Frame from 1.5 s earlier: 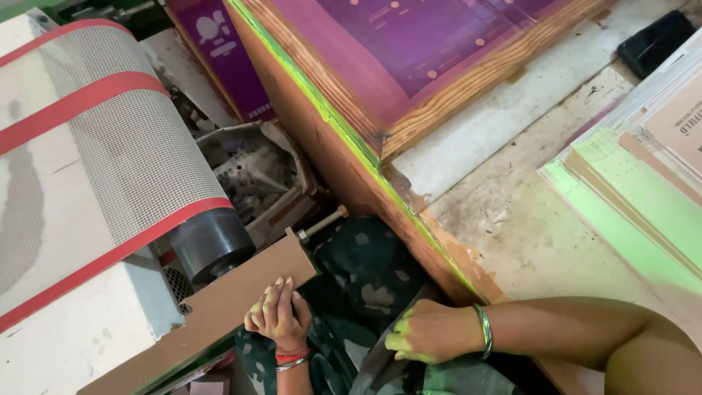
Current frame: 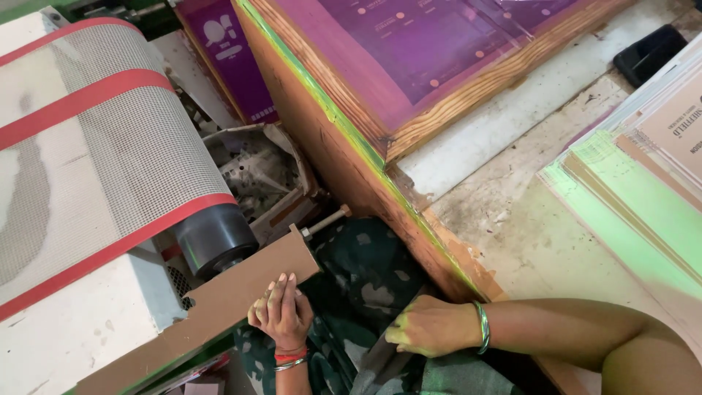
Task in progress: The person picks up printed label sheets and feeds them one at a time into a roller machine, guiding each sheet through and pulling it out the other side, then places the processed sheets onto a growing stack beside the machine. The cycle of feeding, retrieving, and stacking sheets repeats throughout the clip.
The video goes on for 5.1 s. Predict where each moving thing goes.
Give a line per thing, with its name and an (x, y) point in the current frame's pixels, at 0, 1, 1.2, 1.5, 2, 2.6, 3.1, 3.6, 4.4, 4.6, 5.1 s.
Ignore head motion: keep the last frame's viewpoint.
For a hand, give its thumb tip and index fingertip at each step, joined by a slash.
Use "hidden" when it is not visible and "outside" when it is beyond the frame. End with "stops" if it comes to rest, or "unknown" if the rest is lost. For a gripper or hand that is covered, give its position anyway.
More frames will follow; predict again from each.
beige printed label sheet: hidden hidden hidden hidden hidden (453, 21) (451, 3) (336, 116) (280, 189) (218, 224) (49, 173)
left hand: (292, 287)/(291, 275) (293, 286)/(291, 275) (292, 286)/(290, 275) (292, 286)/(291, 274) (293, 286)/(290, 274) (295, 282)/(294, 269) (297, 289)/(296, 270) (327, 269)/(318, 248) (287, 305)/(256, 269) (244, 324)/(224, 284) (259, 290)/(246, 280)
right hand: (401, 355)/(406, 341) (401, 354)/(405, 340) (402, 353)/(404, 338) (400, 354)/(405, 338) (401, 351)/(404, 335) (422, 165)/(429, 150) (440, 84)/(445, 78) (370, 234)/(379, 232) (458, 152)/(448, 132) (421, 166)/(413, 138) (194, 142)/(216, 112)

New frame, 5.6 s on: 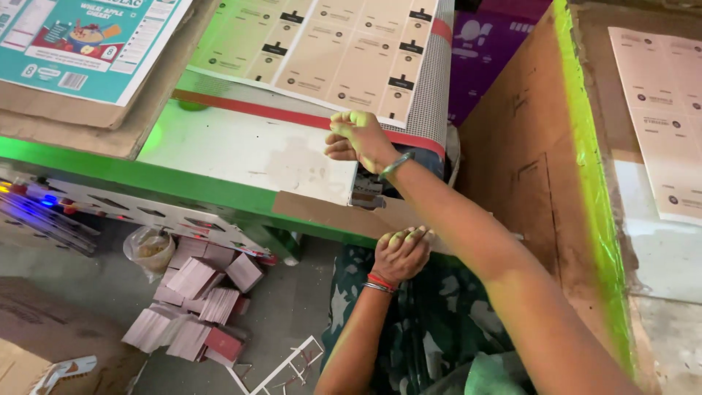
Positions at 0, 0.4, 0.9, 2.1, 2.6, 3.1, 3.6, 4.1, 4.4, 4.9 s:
beige printed label sheet: (661, 118) (661, 118) (661, 118) (661, 118) (661, 118) (661, 118) (661, 118) outside outside outside
left hand: (426, 243)/(426, 238) (419, 242)/(424, 229) (443, 245)/(445, 236) (438, 247)/(445, 238) (440, 245)/(445, 235) (439, 246)/(443, 236) (438, 248)/(443, 237) (440, 251)/(448, 239) (442, 253)/(449, 238) (506, 259)/(508, 238)
right hand: (335, 123)/(334, 121) (449, 261)/(436, 236) (490, 383)/(479, 356) (500, 364)/(492, 347) (502, 368)/(499, 361) (500, 368)/(497, 359) (565, 329)/(560, 302) (674, 208)/(680, 206) outside (552, 300)/(562, 300)

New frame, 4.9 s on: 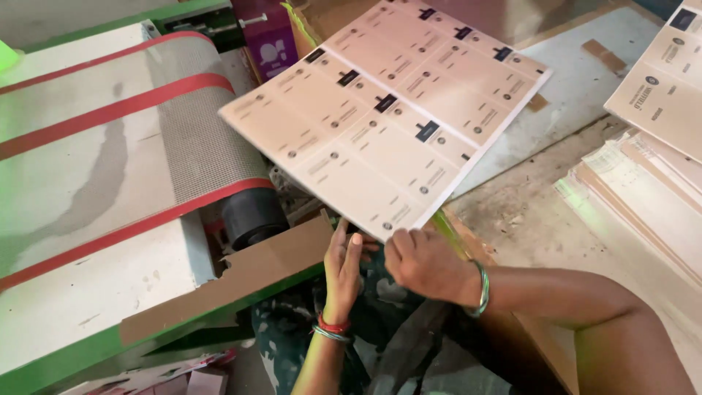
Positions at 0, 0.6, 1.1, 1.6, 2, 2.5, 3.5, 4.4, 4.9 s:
beige printed label sheet: (392, 108) (307, 152) (196, 178) (102, 142) outside outside hidden hidden hidden
left hand: (359, 241)/(355, 220) (298, 265)/(269, 238) (257, 280)/(248, 259) (313, 263)/(307, 260) (308, 261)/(305, 258) (296, 266)/(295, 258) (317, 261)/(316, 251) (316, 252)/(318, 246) (319, 251)/(320, 245)
right hand: (398, 256)/(403, 251) (461, 164)/(451, 161) (388, 147)/(385, 113) (211, 146)/(231, 118) (161, 194)/(162, 196) (364, 287)/(342, 269) (405, 330)/(389, 319) (406, 324)/(405, 317) (413, 316)/(409, 309)

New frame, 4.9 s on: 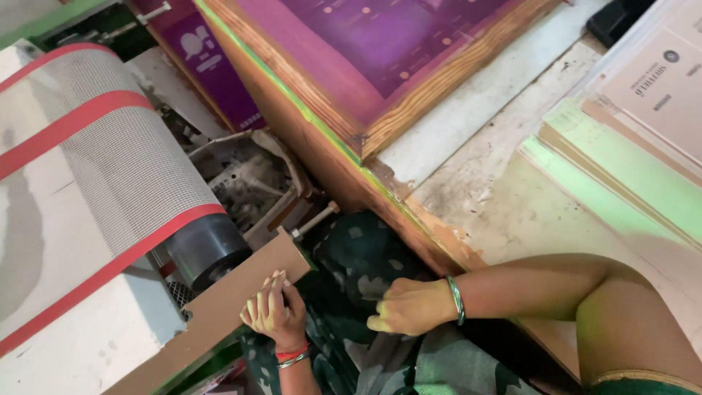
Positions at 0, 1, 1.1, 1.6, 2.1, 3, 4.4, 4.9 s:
beige printed label sheet: outside outside outside outside outside (376, 34) (47, 391) (21, 294)
left hand: (283, 279)/(283, 273) (281, 281)/(280, 275) (280, 280)/(281, 275) (280, 281)/(281, 276) (280, 285)/(280, 277) (295, 280)/(290, 270) (266, 365)/(230, 319) (241, 320)/(220, 308)
right hand: (393, 329)/(387, 322) (394, 332)/(391, 326) (393, 332)/(391, 326) (390, 332)/(388, 325) (383, 214)/(382, 202) (389, 120)/(392, 120) (396, 160)/(390, 134) (223, 166)/(220, 109)

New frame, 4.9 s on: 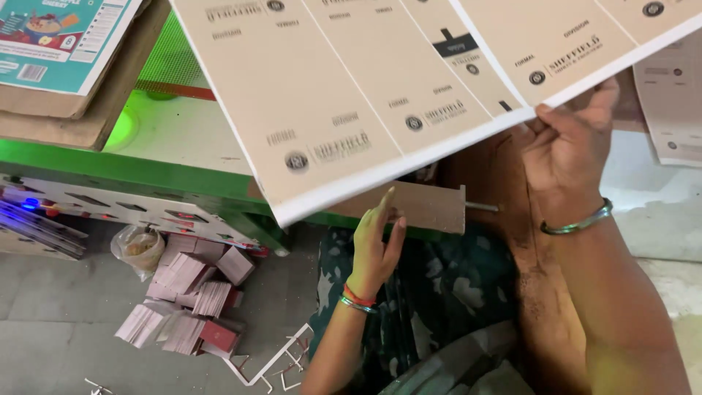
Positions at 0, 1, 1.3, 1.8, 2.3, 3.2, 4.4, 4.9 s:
beige printed label sheet: (422, 66) (408, 26) (402, 28) (410, 22) (412, 18) (283, 20) hidden hidden
beige printed label sheet: (671, 104) (671, 104) (671, 104) (671, 104) (671, 104) (671, 104) (671, 104) outside
left hand: (402, 219)/(396, 197) (413, 232)/(418, 223) (411, 233)/(418, 223) (411, 234)/(417, 221) (412, 233)/(418, 220) (411, 231)/(420, 220) (436, 237)/(441, 233) (438, 237)/(442, 232)
right hand: (542, 102)/(585, 60) (460, 68)/(511, 33) (448, 69)/(493, 40) (448, 69)/(494, 46) (435, 79)/(477, 57) (386, 182)/(382, 182) (653, 229)/(672, 227) (642, 184)/(671, 180)

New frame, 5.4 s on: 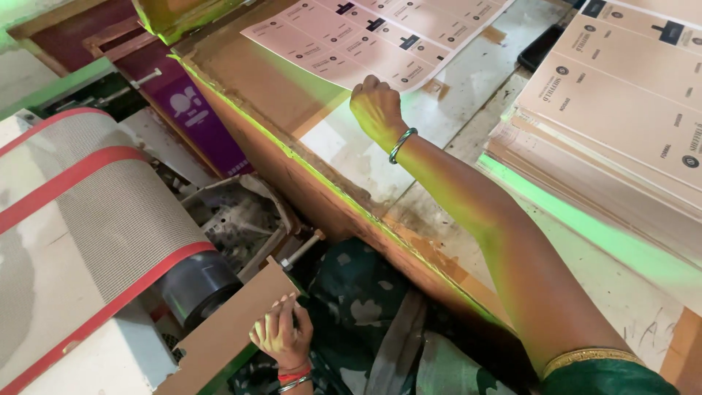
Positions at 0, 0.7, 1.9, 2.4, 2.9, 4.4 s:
beige printed label sheet: (378, 27) (334, 100) (304, 164) (298, 172) (260, 188) (55, 205)
left hand: (291, 301)/(292, 296) (307, 295)/(298, 282) unknown
right hand: (367, 102)/(370, 97) (343, 239)/(349, 232) (390, 215)/(374, 210) (400, 208)/(388, 185) (396, 212)/(392, 173) (107, 232)/(134, 195)

